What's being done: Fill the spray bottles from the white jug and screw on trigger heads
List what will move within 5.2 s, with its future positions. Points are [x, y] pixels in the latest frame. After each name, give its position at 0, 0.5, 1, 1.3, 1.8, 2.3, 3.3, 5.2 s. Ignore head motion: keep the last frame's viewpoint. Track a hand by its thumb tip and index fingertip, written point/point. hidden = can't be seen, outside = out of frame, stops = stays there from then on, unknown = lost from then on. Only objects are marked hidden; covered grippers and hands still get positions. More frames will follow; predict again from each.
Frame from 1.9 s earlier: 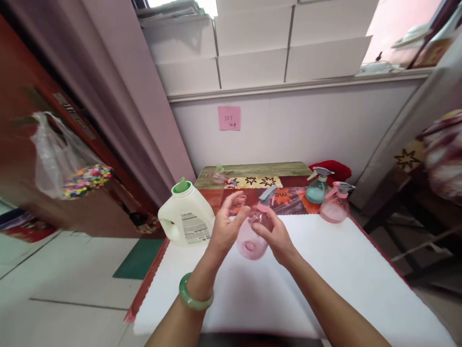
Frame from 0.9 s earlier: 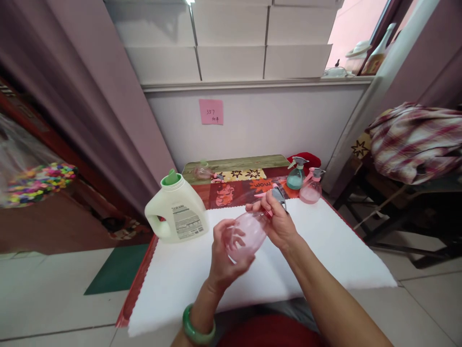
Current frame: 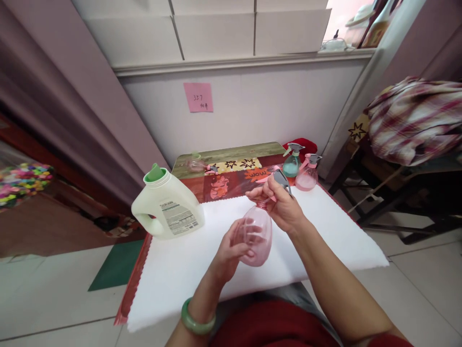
translucent pink spray bottle body: [256, 236] [230, 234] [227, 209] [232, 196] [241, 187] stops
grey and pink trigger head: [279, 181] [329, 149] [298, 203] [298, 207] [293, 206] stops
left hand: [251, 247]/[252, 223] [214, 237]/[234, 225] [236, 212]/[223, 202] [243, 202]/[226, 189] [250, 195]/[233, 180] unknown
right hand: [270, 176]/[273, 200] [303, 153]/[305, 163] [301, 206]/[303, 206] [304, 211]/[300, 205] [301, 208]/[297, 199] [301, 204]/[298, 200] [252, 195]/[255, 192] [202, 204]/[202, 198]

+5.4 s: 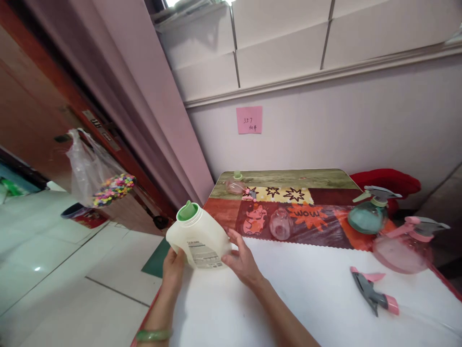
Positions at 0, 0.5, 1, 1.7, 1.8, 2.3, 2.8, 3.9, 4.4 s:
white jug with green spout: [199, 240] [218, 236] [224, 232] [205, 230] [203, 231] [208, 226] [210, 224] [210, 218] [210, 219]
left hand: [188, 242]/[186, 241] [196, 236]/[189, 231] [206, 245]/[203, 231] [203, 258]/[197, 237] [202, 258]/[195, 237] [207, 248]/[198, 228] [210, 245]/[199, 225] [207, 244]/[199, 225] [208, 242]/[200, 222]
right hand: [221, 258]/[228, 231] [227, 255]/[236, 224] [239, 249]/[242, 223] [245, 230]/[244, 216] [247, 228]/[250, 211] [248, 227]/[256, 212] [253, 225]/[256, 211] [256, 223]/[259, 206] [257, 223]/[259, 207]

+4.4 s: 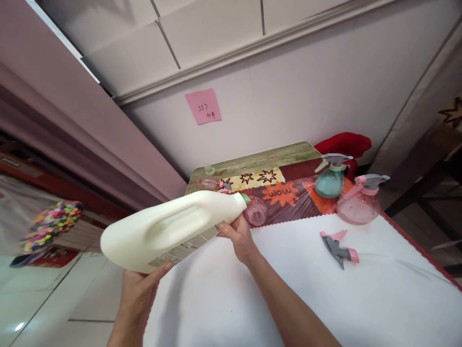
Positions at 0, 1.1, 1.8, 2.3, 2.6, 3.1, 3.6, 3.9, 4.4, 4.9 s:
white jug with green spout: [172, 232] [171, 230] [166, 233] stops

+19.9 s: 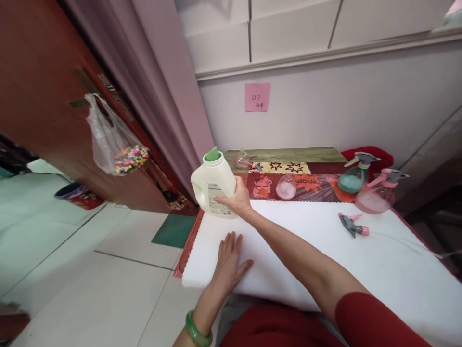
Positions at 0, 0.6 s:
right hand: [215, 200]/[229, 180] [291, 213]/[290, 205]

